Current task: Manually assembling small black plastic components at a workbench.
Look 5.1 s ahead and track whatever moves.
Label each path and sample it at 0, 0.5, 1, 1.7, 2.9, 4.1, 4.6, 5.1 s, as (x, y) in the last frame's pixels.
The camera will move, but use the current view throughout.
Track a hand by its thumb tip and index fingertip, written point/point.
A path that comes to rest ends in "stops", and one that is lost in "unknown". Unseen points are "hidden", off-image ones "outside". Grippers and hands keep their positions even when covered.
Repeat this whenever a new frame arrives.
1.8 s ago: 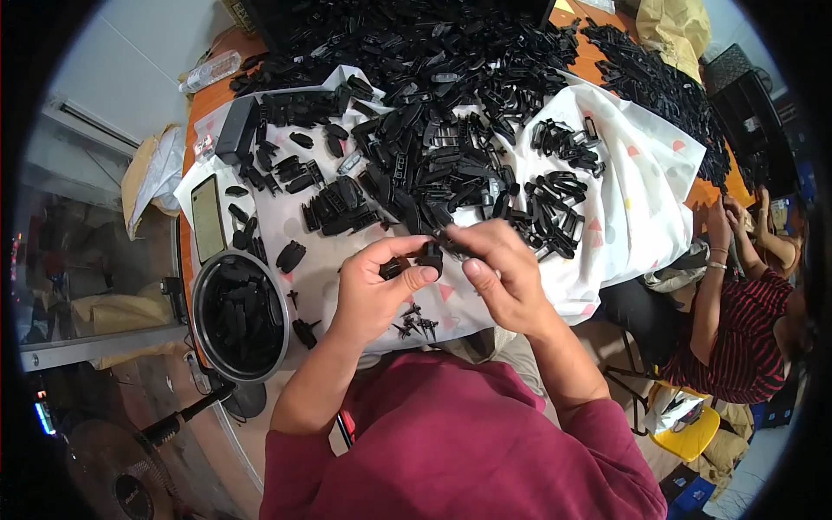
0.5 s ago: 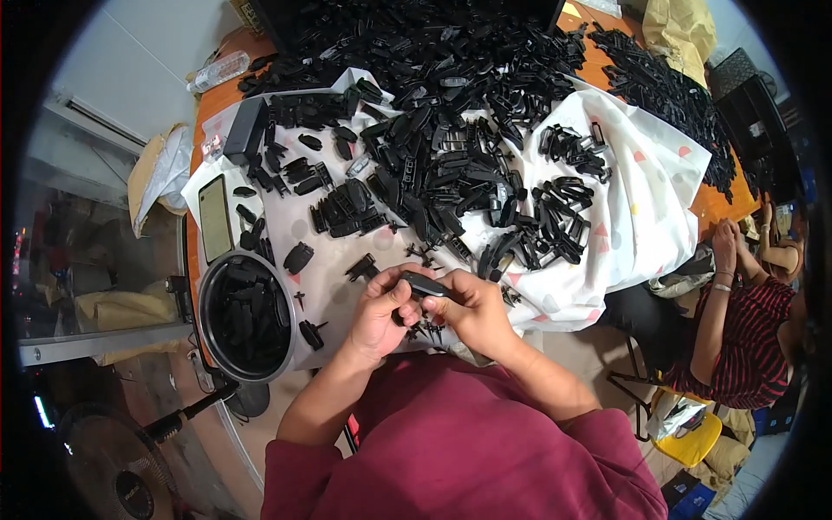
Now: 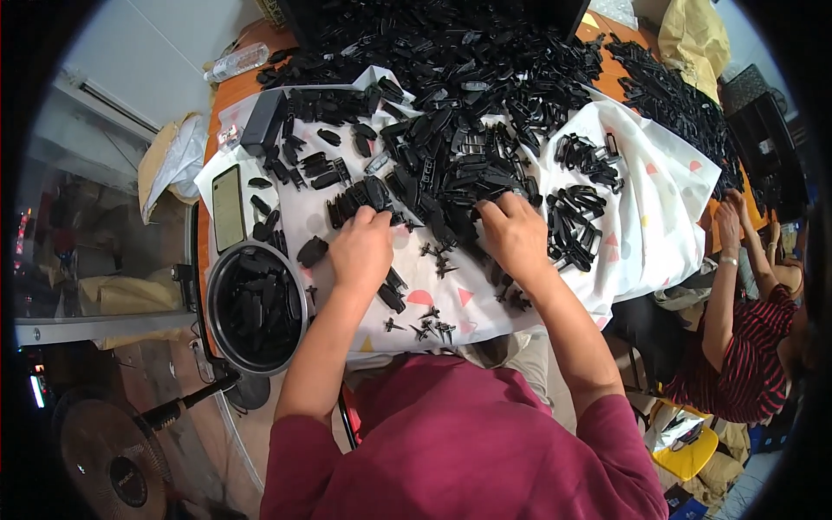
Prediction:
black plastic clip body: hidden (436, 232) (435, 230) (439, 250) hidden hidden hidden hidden
black plastic clip frame: (478, 211) (456, 230) (458, 231) (451, 255) hidden hidden hidden hidden
black plastic clip body: hidden hidden hidden hidden (402, 231) (426, 264) (427, 263) hidden
left hand: (385, 230)/(386, 221) (433, 240)/(431, 217) (436, 237)/(433, 216) (435, 251)/(439, 235) (396, 240)/(394, 235) (421, 275)/(418, 250) (427, 275)/(422, 248) (416, 217)/(420, 219)
right hand: (492, 222)/(484, 208) (465, 236)/(452, 210) (466, 241)/(460, 213) (460, 275)/(459, 243) (443, 208)/(432, 199) (452, 254)/(458, 260) (452, 259)/(455, 258) (458, 269)/(464, 262)

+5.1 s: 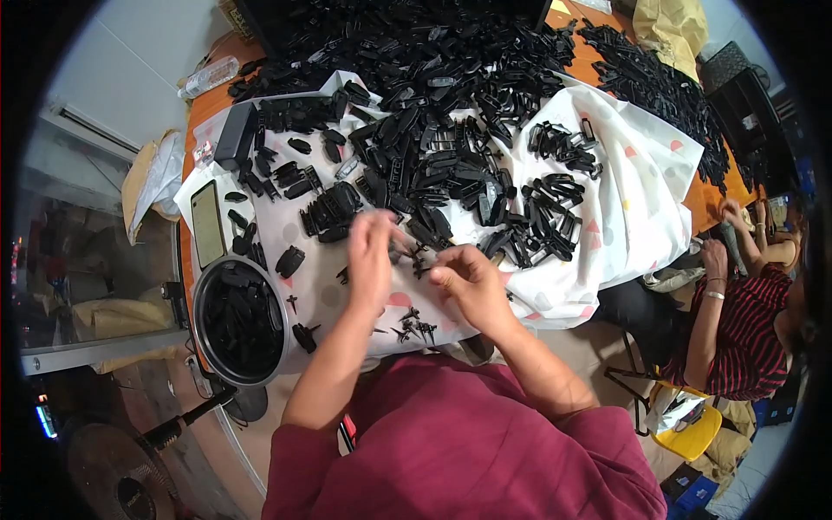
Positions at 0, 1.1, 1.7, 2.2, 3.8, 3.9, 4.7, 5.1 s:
black plastic clip body: hidden (410, 239) (422, 244) (429, 245) hidden hidden hidden hidden
black plastic clip frame: hidden hidden hidden hidden (468, 198) (468, 197) (441, 258) (449, 258)
left hand: (387, 220)/(392, 221) (423, 252)/(413, 224) (430, 253)/(425, 229) (406, 238)/(417, 227) (424, 207)/(418, 200) (424, 208)/(418, 200) (413, 246)/(413, 219) (437, 279)/(414, 242)
right hand: (434, 269)/(440, 262) (465, 220)/(459, 217) (435, 257)/(441, 246) (430, 261)/(441, 250) (474, 203)/(471, 183) (471, 206)/(469, 185) (455, 271)/(445, 242) (453, 278)/(461, 259)

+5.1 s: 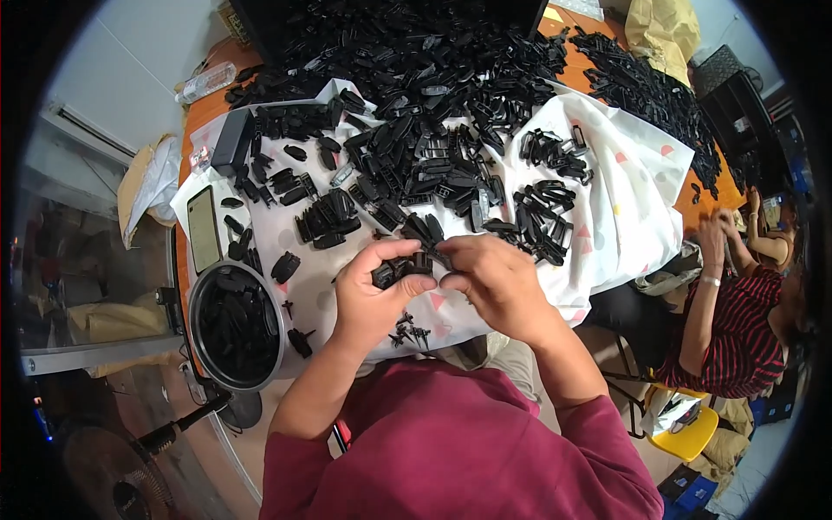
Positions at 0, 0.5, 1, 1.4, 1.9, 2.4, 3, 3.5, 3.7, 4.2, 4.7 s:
black plastic clip body: (421, 264) (417, 271) (418, 267) (413, 293) hidden hidden hidden hidden hidden hidden hidden
black plastic clip frame: (443, 261) (441, 272) (447, 267) (430, 296) hidden hidden hidden hidden hidden hidden hidden
black plastic clip body: hidden hidden hidden (342, 275) (342, 275) (361, 256) (417, 264) (417, 278) (418, 284) (421, 289) (406, 279)
black plastic clip frame: hidden hidden hidden hidden hidden hidden (437, 273) (436, 281) (433, 289) (431, 296) hidden
left hand: (432, 283)/(409, 246) (429, 287)/(417, 257) (436, 270)/(429, 248) (403, 299)/(396, 277) (299, 293)/(286, 273) (363, 274)/(354, 270) (416, 275)/(409, 263) (410, 288)/(407, 265) (415, 295)/(413, 271) (404, 284)/(407, 271) (403, 247)/(402, 238)
right hand: (447, 282)/(455, 262) (461, 288)/(448, 254) (447, 284)/(444, 252) (418, 309)/(427, 288) (453, 288)/(452, 269) (484, 274)/(472, 261) (437, 289)/(439, 266) (452, 293)/(441, 266) (442, 302)/(432, 275) (429, 305)/(437, 292) (501, 258)/(492, 249)

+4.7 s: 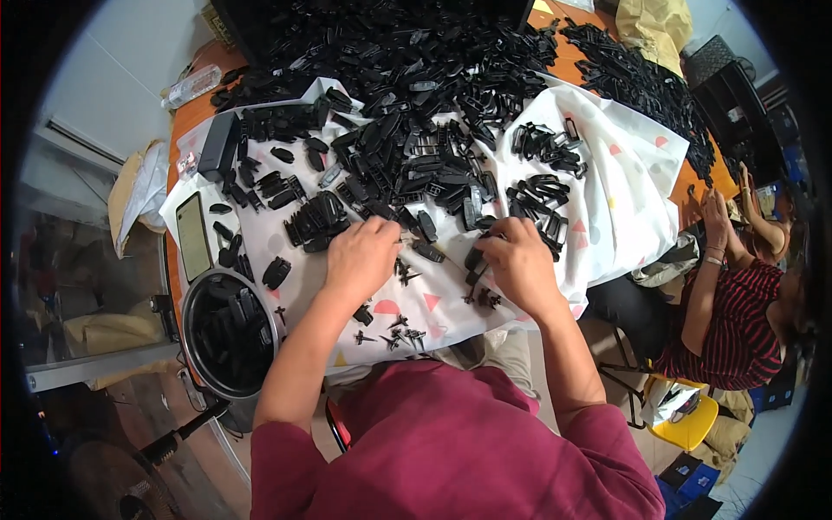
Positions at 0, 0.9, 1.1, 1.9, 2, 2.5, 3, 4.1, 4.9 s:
black plastic clip body: (400, 282) (372, 264) (376, 275) hidden hidden hidden hidden hidden hidden
black plastic clip body: hidden (401, 256) (405, 264) (415, 292) (418, 290) (429, 297) hidden hidden hidden
black plastic clip frame: hidden (461, 245) (458, 249) (439, 291) (440, 290) (439, 302) hidden hidden hidden
black plastic clip body: hidden hidden (428, 252) (428, 252) (428, 252) (428, 252) (432, 253) (413, 251) (409, 307)
black plastic clip frame: hidden hidden hidden hidden hidden hidden (478, 238) (438, 248) (424, 309)
left hand: (396, 248)/(394, 238) (406, 269)/(402, 243) (410, 274)/(404, 249) (422, 302)/(410, 277) (419, 300)/(411, 276) (412, 294)/(424, 282) (420, 257)/(419, 252) (419, 271)/(409, 240) (393, 311)/(398, 288)
right hand: (496, 256)/(487, 246) (465, 267)/(457, 251) (454, 253)/(456, 226) (453, 278)/(455, 283) (450, 282)/(452, 289) (432, 311)/(441, 295) (494, 248)/(490, 230) (448, 263)/(436, 238) (415, 322)/(418, 299)

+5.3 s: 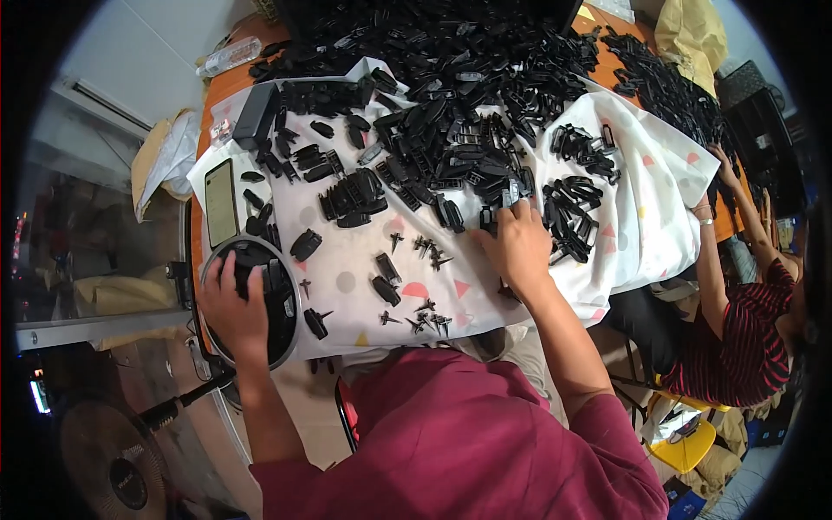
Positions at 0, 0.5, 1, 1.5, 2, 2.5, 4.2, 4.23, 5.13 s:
black plastic clip body: (442, 211) (442, 206) (452, 240) (455, 258) (469, 261) hidden (442, 293) (441, 291) hidden
black plastic clip frame: hidden (515, 228) (475, 232) (468, 260) (478, 268) hidden hidden hidden hidden
black plastic clip body: (454, 216) (454, 216) (454, 216) (454, 216) (454, 216) (463, 215) (468, 262) (467, 259) hidden
black plastic clip frame: hidden hidden hidden hidden (521, 254) (515, 249) (480, 269) (478, 266) hidden
left hand: (251, 267)/(234, 253) (446, 209)/(433, 212) (447, 241)/(446, 214) (449, 266)/(451, 243) (454, 259)/(460, 248) (461, 232)/(447, 227) (449, 255)/(462, 242) (446, 252)/(459, 240) (415, 196)/(416, 191)
right hand: (485, 233)/(504, 222) (502, 228)/(513, 223) (480, 243)/(478, 219) (478, 275)/(471, 245) (469, 276)/(480, 262) (509, 259)/(520, 252) (472, 278)/(478, 253) (469, 275)/(476, 250) (511, 227)/(524, 201)

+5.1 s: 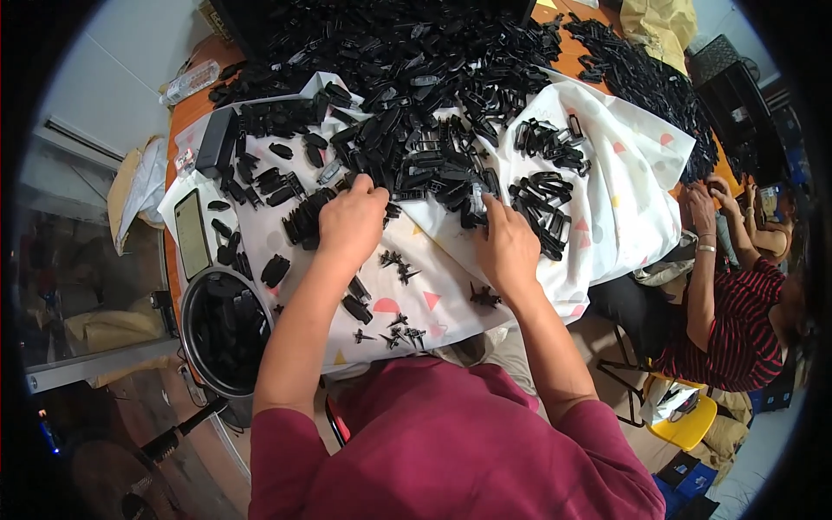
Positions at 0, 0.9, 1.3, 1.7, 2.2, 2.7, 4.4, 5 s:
black plastic clip body: hidden (410, 237) (407, 233) (420, 249) (426, 256) (418, 267) hidden hidden
black plastic clip frame: hidden (460, 230) (458, 249) (434, 245) (446, 259) (441, 268) hidden hidden
black plastic clip body: hidden hidden hidden hidden hidden hidden (383, 235) (434, 251)
black plastic clip frame: hidden hidden hidden hidden hidden hidden (496, 248) (455, 250)
left hand: (376, 209)/(377, 204) (398, 257)/(400, 245) (404, 252)/(393, 237) (414, 258)/(414, 229) (428, 272)/(422, 253) (421, 281)/(411, 256) (374, 237)/(380, 226) (426, 250)/(423, 238)
right hand: (478, 230)/(488, 202) (460, 235)/(466, 212) (457, 262)/(459, 243) (440, 247)/(436, 233) (439, 269)/(443, 242) (462, 280)/(451, 255) (499, 254)/(508, 242) (455, 254)/(443, 228)

